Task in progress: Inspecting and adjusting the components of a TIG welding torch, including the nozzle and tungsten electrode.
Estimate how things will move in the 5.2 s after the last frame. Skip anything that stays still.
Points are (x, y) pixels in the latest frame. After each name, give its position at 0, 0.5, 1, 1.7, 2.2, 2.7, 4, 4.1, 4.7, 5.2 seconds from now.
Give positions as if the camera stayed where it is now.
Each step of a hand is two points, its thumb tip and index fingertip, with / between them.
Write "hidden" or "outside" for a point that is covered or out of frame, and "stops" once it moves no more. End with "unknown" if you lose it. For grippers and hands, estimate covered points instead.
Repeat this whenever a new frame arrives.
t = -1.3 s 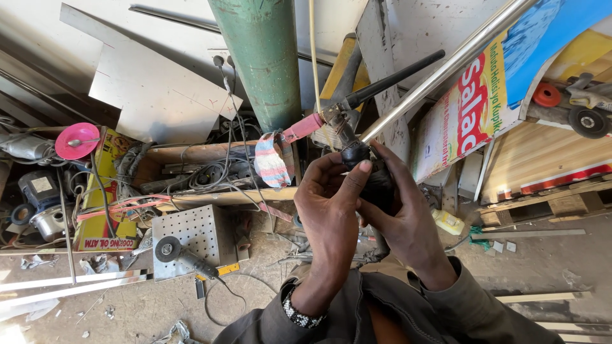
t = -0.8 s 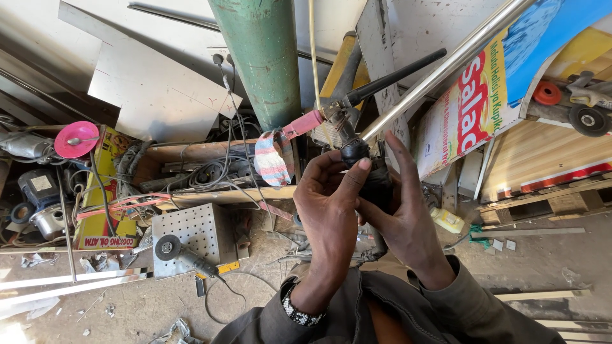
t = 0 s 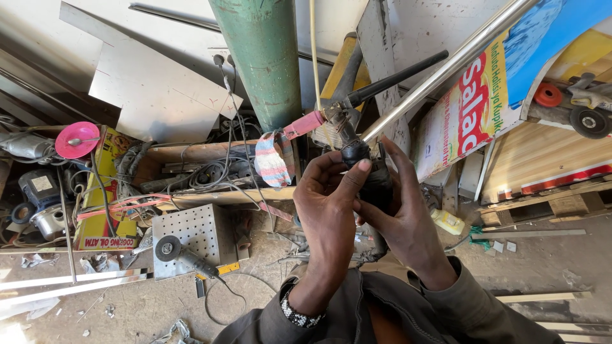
black TIG welding torch with pink nozzle: (369, 169) (378, 161) (598, 133) outside outside outside outside outside (544, 140) (515, 188)
roll of black electrical tape: hidden hidden (545, 158) (589, 186) outside outside hidden hidden (591, 136) (566, 121)
left hand: (364, 162)/(350, 159) (365, 158)/(357, 151) (441, 205)/(440, 205) (581, 76)/(574, 66) outside outside outside outside (545, 131)/(549, 144) (512, 181)/(516, 192)
right hand: (353, 210)/(386, 142) (374, 210)/(403, 155) (550, 186)/outside (609, 208)/outside outside outside outside outside (586, 145)/(609, 128) (567, 130)/(569, 119)

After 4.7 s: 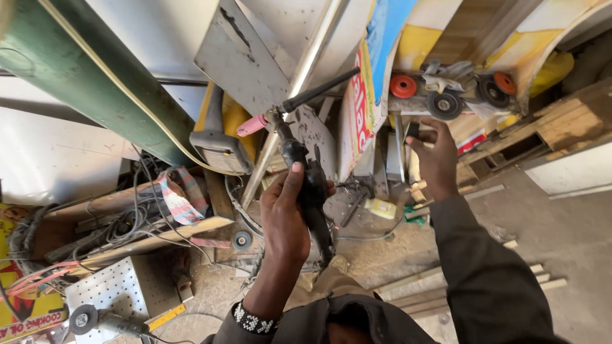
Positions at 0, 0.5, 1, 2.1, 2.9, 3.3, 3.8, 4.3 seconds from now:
black TIG welding torch with pink nozzle: (306, 174) (326, 210) (299, 225) (318, 177) (327, 174) (306, 173) (271, 146) (209, 160)
roll of black electrical tape: (412, 132) (422, 107) (419, 97) stops
left hand: (300, 166)/(316, 174) (317, 207)/(333, 212) (294, 220)/(307, 225) (306, 173)/(315, 176) (243, 165)/(251, 155) (234, 186)/(247, 179) (275, 250)/(283, 239) (275, 297)/(283, 277)
right hand: (408, 142)/(423, 122) (424, 115)/(422, 106) (414, 114)/(411, 106) (340, 203)/(328, 157) (336, 196)/(330, 149) (321, 200)/(319, 140) (276, 182)/(286, 102) (209, 200)/(224, 116)

